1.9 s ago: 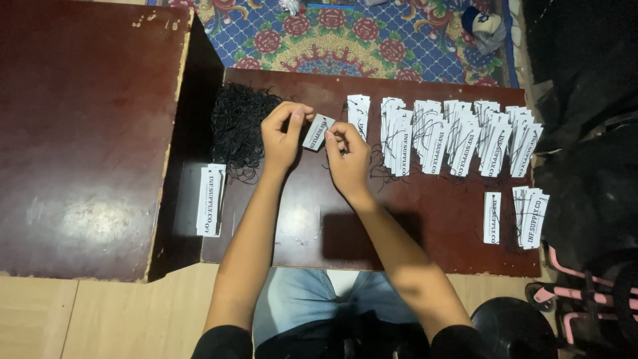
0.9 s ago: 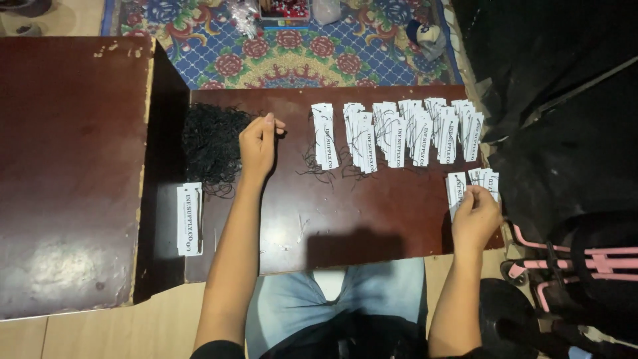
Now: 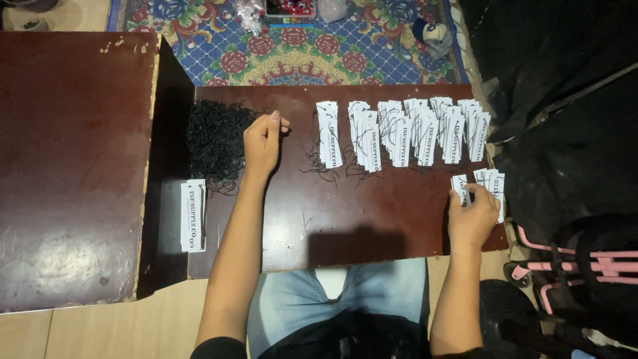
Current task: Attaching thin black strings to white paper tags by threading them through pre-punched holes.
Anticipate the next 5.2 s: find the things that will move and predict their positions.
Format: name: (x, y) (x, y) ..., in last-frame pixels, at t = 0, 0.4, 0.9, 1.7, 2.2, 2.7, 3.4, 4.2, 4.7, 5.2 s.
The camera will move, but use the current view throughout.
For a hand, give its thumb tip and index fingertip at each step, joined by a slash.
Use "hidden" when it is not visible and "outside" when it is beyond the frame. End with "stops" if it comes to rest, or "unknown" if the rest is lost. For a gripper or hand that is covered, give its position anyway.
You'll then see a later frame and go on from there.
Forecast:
left hand: (276, 113)/(289, 126) (263, 110)/(267, 106) (263, 118)/(260, 108) (252, 116)/(250, 115) (254, 119)/(250, 116) (262, 112)/(265, 104) (292, 132)/(295, 127) (293, 133)/(295, 128) (266, 115)/(265, 109) (245, 116)/(248, 139)
right hand: (453, 194)/(467, 188) (436, 171)/(447, 172) (269, 196)/(270, 191) (267, 198)/(265, 191) (268, 199)/(263, 188) (272, 185)/(266, 177) (284, 164)/(287, 141) (294, 154)/(294, 137) (316, 143)/(315, 126) (332, 136)/(330, 119)

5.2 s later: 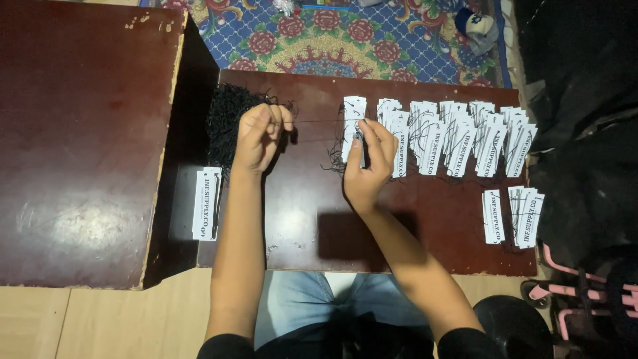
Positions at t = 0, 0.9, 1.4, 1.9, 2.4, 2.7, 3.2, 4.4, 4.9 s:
thin black string: (322, 123) (302, 142) (292, 152) (291, 155) (290, 153) (289, 148) (297, 139) stops
left hand: (269, 109)/(270, 133) (252, 99)/(261, 119) (242, 94)/(255, 105) (234, 96)/(242, 96) (238, 95)/(246, 97) (256, 94)/(265, 100) (283, 103)/(284, 105) (304, 116)/(300, 114) (302, 115)/(298, 113)
right hand: (359, 139)/(359, 121) (323, 153)/(325, 155) (308, 166)/(305, 170) (307, 171)/(304, 175) (307, 172)/(302, 174) (304, 170)/(298, 169) (302, 168)/(298, 166) (224, 197)/(225, 184) (206, 194)/(207, 180)

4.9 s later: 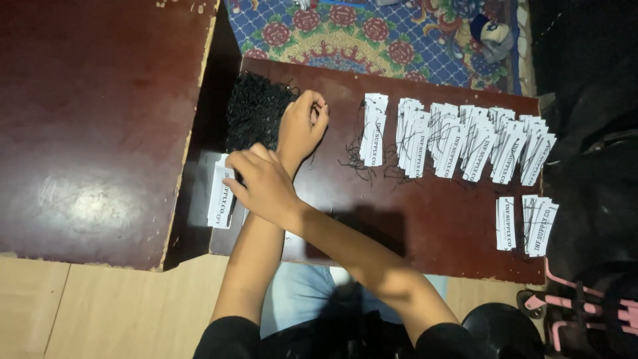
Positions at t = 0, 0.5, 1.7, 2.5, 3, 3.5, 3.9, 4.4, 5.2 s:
white paper tag: (221, 192) (341, 145) (348, 142) (352, 139) (357, 138) (371, 134) (363, 136) stops
thin black string: (318, 138) (326, 119) (330, 123) hidden hidden (343, 124) (341, 127) (341, 118) (329, 133)
left hand: (325, 109)/(322, 107) (326, 111)/(323, 108) (329, 118)/(327, 115) (345, 125)/(344, 122) (350, 124)/(352, 126) (343, 117)/(347, 112) (342, 115)/(344, 111) (344, 122)/(344, 101) (337, 110)/(335, 124)
right hand: (227, 182)/(229, 168) (340, 136)/(338, 119) (347, 135)/(351, 128) (351, 135)/(349, 128) (357, 133)/(355, 127) (374, 131)/(374, 120) (359, 135)/(365, 124) stops

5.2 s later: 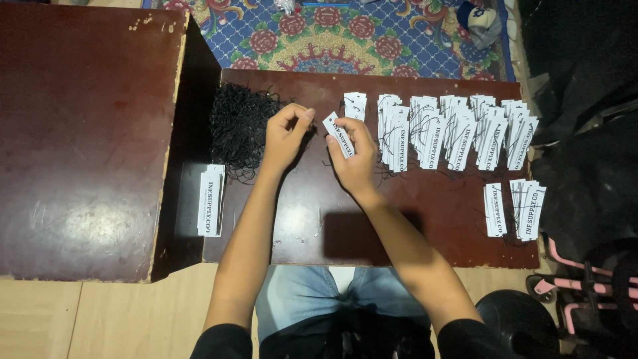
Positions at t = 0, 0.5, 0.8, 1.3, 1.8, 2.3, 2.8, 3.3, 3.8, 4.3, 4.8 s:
thin black string: (307, 135) (302, 143) (298, 144) (302, 141) (303, 140) (305, 139) (317, 126) hidden hidden hidden (327, 133)
left hand: (312, 111)/(312, 126) (311, 113)/(304, 128) (301, 107)/(304, 120) (307, 113)/(310, 104) (313, 116)/(308, 91) (316, 118)/(314, 97) (317, 116)/(318, 108) (317, 120)/(323, 122) (314, 122)/(320, 125) (319, 126)/(325, 126) (328, 130)/(330, 128)

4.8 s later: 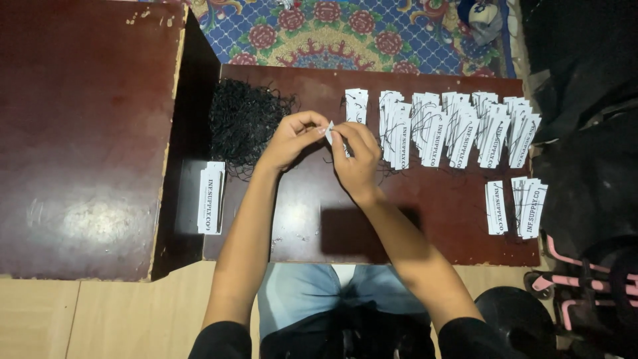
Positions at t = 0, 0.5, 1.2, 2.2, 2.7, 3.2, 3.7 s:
white paper tag: (336, 139) (329, 135) (313, 120) (312, 126) (317, 130) (323, 132) (449, 175)
thin black string: (328, 131) (325, 128) (312, 144) (316, 124) (320, 123) (322, 126) (451, 169)
left hand: (328, 128)/(331, 125) (321, 114)/(323, 116) (298, 97)/(300, 94) (308, 101)/(304, 94) (312, 105)/(310, 98) (303, 100)/(311, 107) (312, 107)/(316, 120)
right hand: (335, 130)/(332, 130) (330, 134)/(329, 137) (319, 163)/(321, 173) (329, 140)/(330, 131) (329, 137)/(327, 130) (335, 137)/(331, 130) (461, 183)/(459, 172)

